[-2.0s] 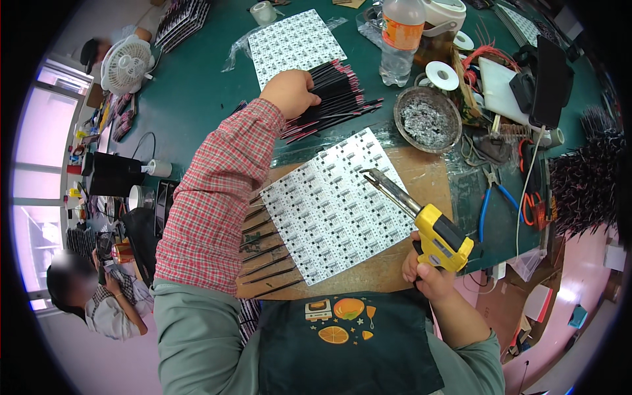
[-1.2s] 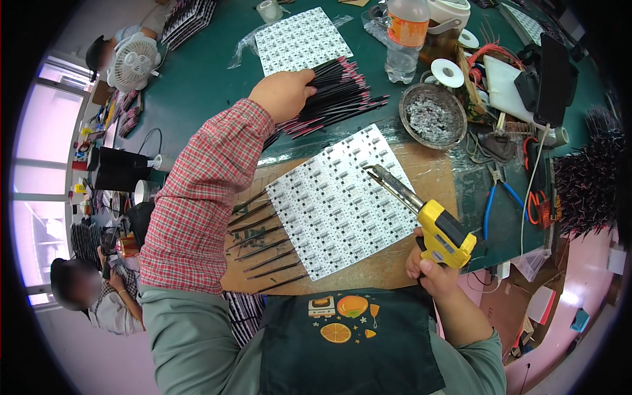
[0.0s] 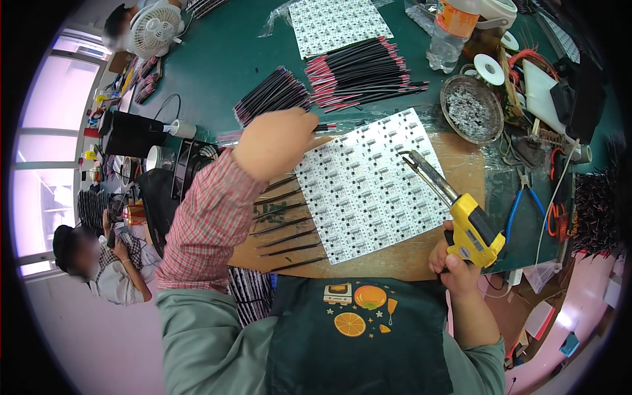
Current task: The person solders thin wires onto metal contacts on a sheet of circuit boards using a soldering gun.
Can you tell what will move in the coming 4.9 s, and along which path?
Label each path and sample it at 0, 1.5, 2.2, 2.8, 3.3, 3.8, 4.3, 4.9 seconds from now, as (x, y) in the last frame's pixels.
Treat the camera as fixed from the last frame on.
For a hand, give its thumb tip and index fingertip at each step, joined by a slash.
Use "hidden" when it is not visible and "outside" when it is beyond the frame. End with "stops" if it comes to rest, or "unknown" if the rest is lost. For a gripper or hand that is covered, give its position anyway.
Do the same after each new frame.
yellow soldering gun: (471, 223) (395, 199) (403, 199) (399, 200) (405, 205) (400, 205) (399, 206) (365, 206)
handful of black wires with red and white tips: (284, 132) (277, 182) (277, 183) (277, 184) (277, 183) (276, 180) stops
left hand: (305, 137)/(307, 126) (295, 179)/(303, 164) (296, 180)/(303, 166) (295, 180)/(303, 167) (295, 180)/(304, 167) (296, 178)/(303, 168) (296, 180)/(304, 170) (277, 179)/(288, 165)
right hand: (448, 258)/(444, 220) (384, 242)/(382, 221) (385, 245)/(390, 206) (383, 241)/(387, 217) (388, 248)/(392, 211) (385, 245)/(389, 222) (385, 246)/(387, 221) (360, 245)/(363, 219)

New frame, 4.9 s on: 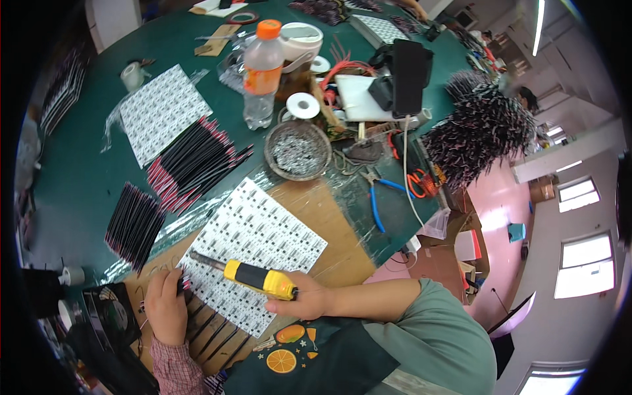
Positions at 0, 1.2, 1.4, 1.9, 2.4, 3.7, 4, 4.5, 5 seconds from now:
yellow soldering gun: (251, 276) (265, 286) (272, 289) (290, 282) (287, 276) (291, 272) (291, 273) (299, 272) (296, 276)
handful of black wires with red and white tips: (168, 293) (177, 309) (176, 311) (182, 308) (184, 304) stops
left hand: (172, 290)/(173, 274) (190, 304)/(188, 289) (192, 303)/(189, 289) (198, 300)/(197, 285) (199, 295)/(199, 280) stops
right hand: (267, 309)/(256, 287) (280, 323)/(267, 302) (286, 325)/(267, 295) (299, 318)/(295, 305) (296, 314)/(290, 300) (298, 311)/(284, 282) (300, 310)/(288, 294) (306, 311)/(296, 300) (306, 313)/(292, 295)

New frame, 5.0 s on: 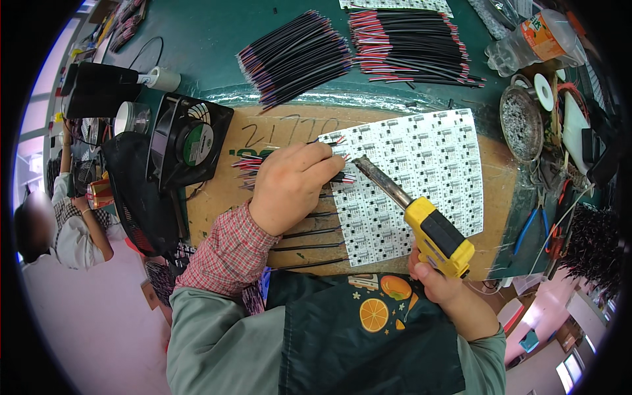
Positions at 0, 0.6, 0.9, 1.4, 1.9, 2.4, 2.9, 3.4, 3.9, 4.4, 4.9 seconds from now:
yellow soldering gun: (432, 230) (436, 230) (436, 228) (435, 238) (434, 239) (430, 240) (429, 240) (434, 245) stops
handful of black wires with red and white tips: (295, 172) (295, 177) (301, 200) (298, 193) stops
left hand: (322, 172)/(338, 163) (320, 179)/(337, 165) (319, 206)/(348, 183) (318, 194)/(343, 171) (326, 193)/(341, 177) (327, 193)/(343, 178) (329, 193)/(344, 177) (328, 191)/(343, 177) (327, 193)/(343, 178) (323, 191)/(343, 178) (330, 196)/(345, 181)
right hand: (410, 271)/(410, 244) (411, 272)/(413, 235) (413, 269)/(413, 250) (412, 276)/(415, 255) (412, 279)/(414, 257) (410, 277)/(414, 259) (409, 278)/(414, 260) (412, 282)/(414, 264) (411, 280)/(414, 261) (414, 283)/(415, 265) (412, 284)/(415, 269)

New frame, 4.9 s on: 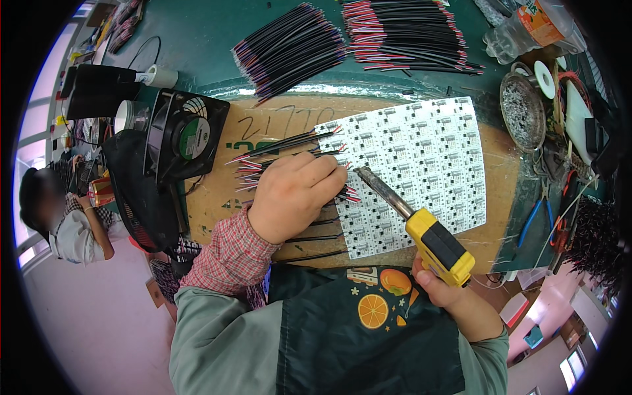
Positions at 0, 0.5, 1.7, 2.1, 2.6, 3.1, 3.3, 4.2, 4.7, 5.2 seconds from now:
yellow soldering gun: (433, 240) (441, 238) (440, 244) (434, 248) (434, 248) (439, 253) stops
handful of black wires with red and white tips: (297, 184) (300, 199) (298, 204) (299, 205) (300, 207) (299, 202) (299, 202) (298, 200) (300, 200) (295, 227)
left hand: (326, 187)/(341, 171) (326, 202)/(344, 181) (323, 199)/(341, 186) (315, 206)/(344, 186) (317, 208)/(343, 186) (322, 203)/(343, 187) (322, 203)/(344, 186) (322, 200)/(343, 188) (322, 201)/(343, 191) (321, 226)/(344, 206)
right hand: (413, 277)/(417, 262) (415, 276)/(415, 259) (418, 281)/(421, 264) (415, 283)/(418, 267) (414, 284)/(418, 268) (417, 287)/(422, 277) stops

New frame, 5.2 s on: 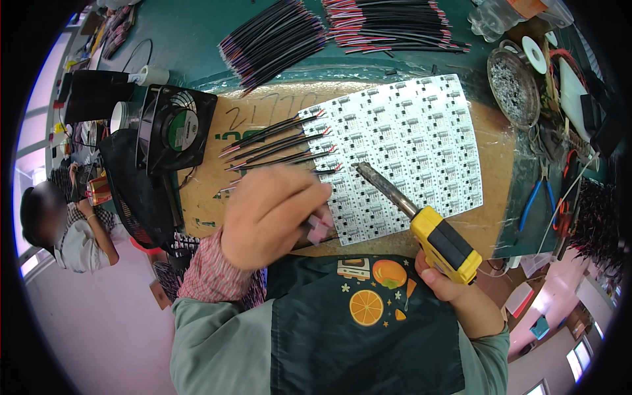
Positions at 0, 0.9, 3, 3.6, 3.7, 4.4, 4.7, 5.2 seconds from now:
yellow soldering gun: (438, 239) (439, 249) (439, 248) (442, 251) (441, 251) (448, 252) (455, 251) (451, 255)
handful of black wires with red and white tips: (281, 212) (295, 202) (297, 201) (295, 195) (295, 194) (295, 198) (297, 198) (300, 215)
left hand: (309, 212)/(329, 189) (310, 206)/(330, 185) (319, 203)/(338, 190) (318, 199)/(337, 188) (314, 198)/(337, 187) (316, 198)/(336, 189) (321, 208)/(340, 192) (321, 220)/(337, 203)
right hand: (417, 275)/(421, 263) (417, 284)/(417, 252) (421, 282)/(424, 271) (421, 286)/(422, 278) (421, 285)/(423, 276) (424, 287)/(427, 279) (429, 292)/(429, 277) (427, 294)/(431, 282)

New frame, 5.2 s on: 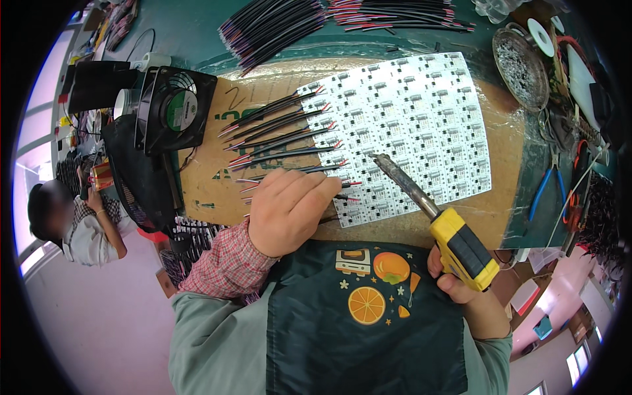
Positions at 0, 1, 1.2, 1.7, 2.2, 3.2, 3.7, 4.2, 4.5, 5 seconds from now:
yellow soldering gun: (458, 242) (445, 243) (445, 243) (450, 246) (447, 246) (448, 249) (453, 250) (462, 243) (460, 244) (450, 250)
handful of black wires with red and white tips: (298, 193) (304, 195) (304, 196) (303, 195) (302, 192) (302, 190) (302, 191) (302, 179) (300, 204) (306, 205)
left hand: (321, 200)/(337, 180) (330, 201)/(346, 187) (331, 201)/(345, 187) (329, 200)/(345, 186) (326, 199)/(344, 185) (329, 197)/(344, 186) (327, 198)/(344, 187) (326, 189)/(347, 171) (322, 205)/(348, 185) (332, 205)/(350, 192)
right hand: (432, 283)/(436, 270) (430, 280)/(428, 248) (429, 279)/(429, 247) (431, 281)/(433, 266) (431, 280)/(432, 257) (431, 283)/(432, 254) (433, 284)/(434, 270) (435, 278)/(437, 268) (435, 278)/(439, 269) (431, 284)/(432, 257)

